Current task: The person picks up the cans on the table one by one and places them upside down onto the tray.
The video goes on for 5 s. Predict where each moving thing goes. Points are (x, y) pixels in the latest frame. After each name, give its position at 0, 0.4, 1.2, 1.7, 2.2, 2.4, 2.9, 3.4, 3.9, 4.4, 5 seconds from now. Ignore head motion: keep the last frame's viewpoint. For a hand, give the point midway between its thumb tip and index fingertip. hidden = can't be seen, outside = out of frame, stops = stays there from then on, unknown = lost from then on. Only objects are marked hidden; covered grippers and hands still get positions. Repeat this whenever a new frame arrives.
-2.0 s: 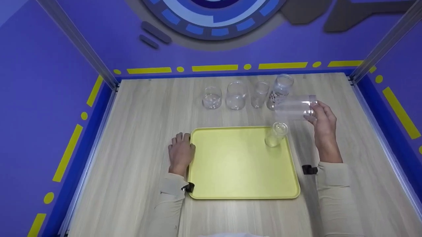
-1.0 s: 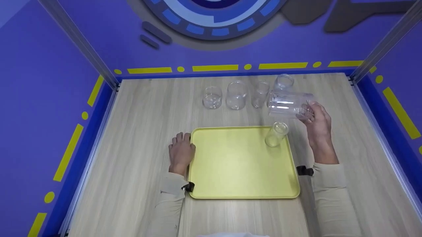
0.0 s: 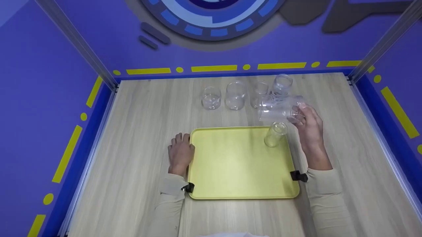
tall clear plastic jar: (282, 109) (277, 111) (272, 117) (267, 123) (267, 124) (267, 124) (267, 124) (265, 125) (264, 125) (263, 126) (260, 127)
left hand: (193, 141) (193, 141) (193, 142) (193, 143) (192, 140) (193, 138) (197, 128) (211, 125) (222, 125) (237, 124) (240, 124)
right hand: (301, 108) (297, 111) (291, 116) (287, 122) (287, 122) (286, 122) (286, 123) (285, 124) (284, 124) (283, 124) (279, 125)

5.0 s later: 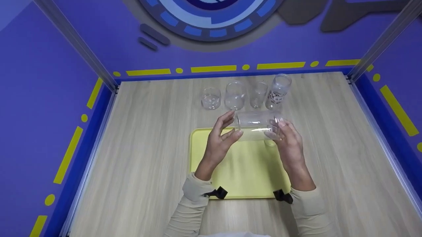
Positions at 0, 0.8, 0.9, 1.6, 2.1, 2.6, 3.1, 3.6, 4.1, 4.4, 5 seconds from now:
tall clear plastic jar: (259, 126) (258, 127) (257, 128) (253, 127) (246, 125) (236, 125) (229, 124) (223, 124) (220, 127) (219, 128) (217, 129)
left hand: (239, 123) (240, 124) (239, 124) (235, 124) (230, 123) (223, 123) (219, 123) (215, 123) (214, 124) stops
right hand: (278, 124) (277, 126) (277, 126) (281, 125) (285, 126) (289, 129) (296, 133) (295, 141) (292, 148) (292, 151) (291, 153)

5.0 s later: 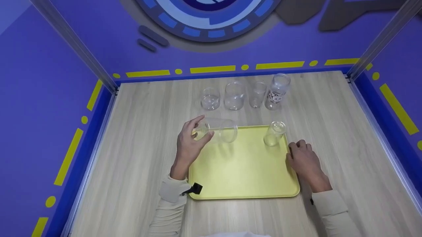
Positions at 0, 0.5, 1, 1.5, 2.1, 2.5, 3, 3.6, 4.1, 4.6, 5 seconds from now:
tall clear plastic jar: (216, 130) (212, 130) (208, 135) (207, 136) (205, 137) stops
left hand: (211, 127) (209, 127) (209, 128) (210, 129) (210, 130) (210, 130) (213, 131) (214, 123) (209, 112) (203, 108) (198, 104)

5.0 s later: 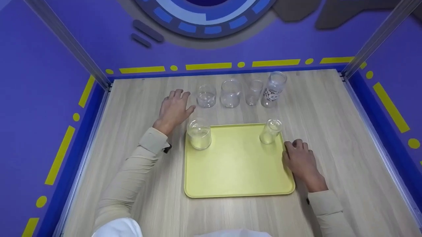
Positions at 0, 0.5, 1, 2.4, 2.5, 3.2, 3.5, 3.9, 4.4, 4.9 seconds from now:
left hand: (194, 102) (194, 100) (198, 99) (208, 97) (209, 97) (213, 95) stops

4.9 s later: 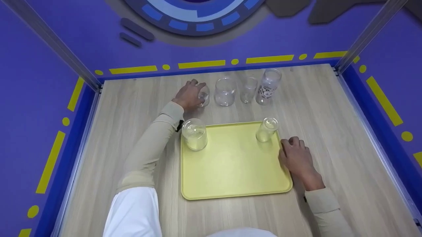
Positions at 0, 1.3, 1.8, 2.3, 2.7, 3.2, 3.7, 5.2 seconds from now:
short clear plastic jar: (200, 95) (194, 88) (196, 87) (199, 88) (202, 92) (205, 98) (207, 103) (215, 112)
left hand: (207, 95) (198, 88) (199, 87) (202, 89) (204, 93) (208, 101) (208, 105) (211, 112)

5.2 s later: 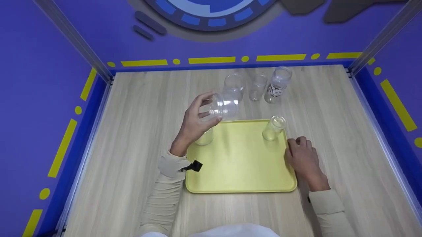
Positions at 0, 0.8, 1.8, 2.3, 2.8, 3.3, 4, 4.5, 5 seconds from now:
short clear plastic jar: (224, 107) (228, 115) (230, 118) (230, 119) (231, 120) (233, 123) (238, 124) stops
left hand: (220, 107) (222, 114) (222, 117) (222, 119) (224, 120) (225, 121) (230, 123) stops
right hand: (290, 146) (291, 146) (291, 144) (293, 136) (294, 127) (275, 125) (253, 123) (250, 123) (249, 124)

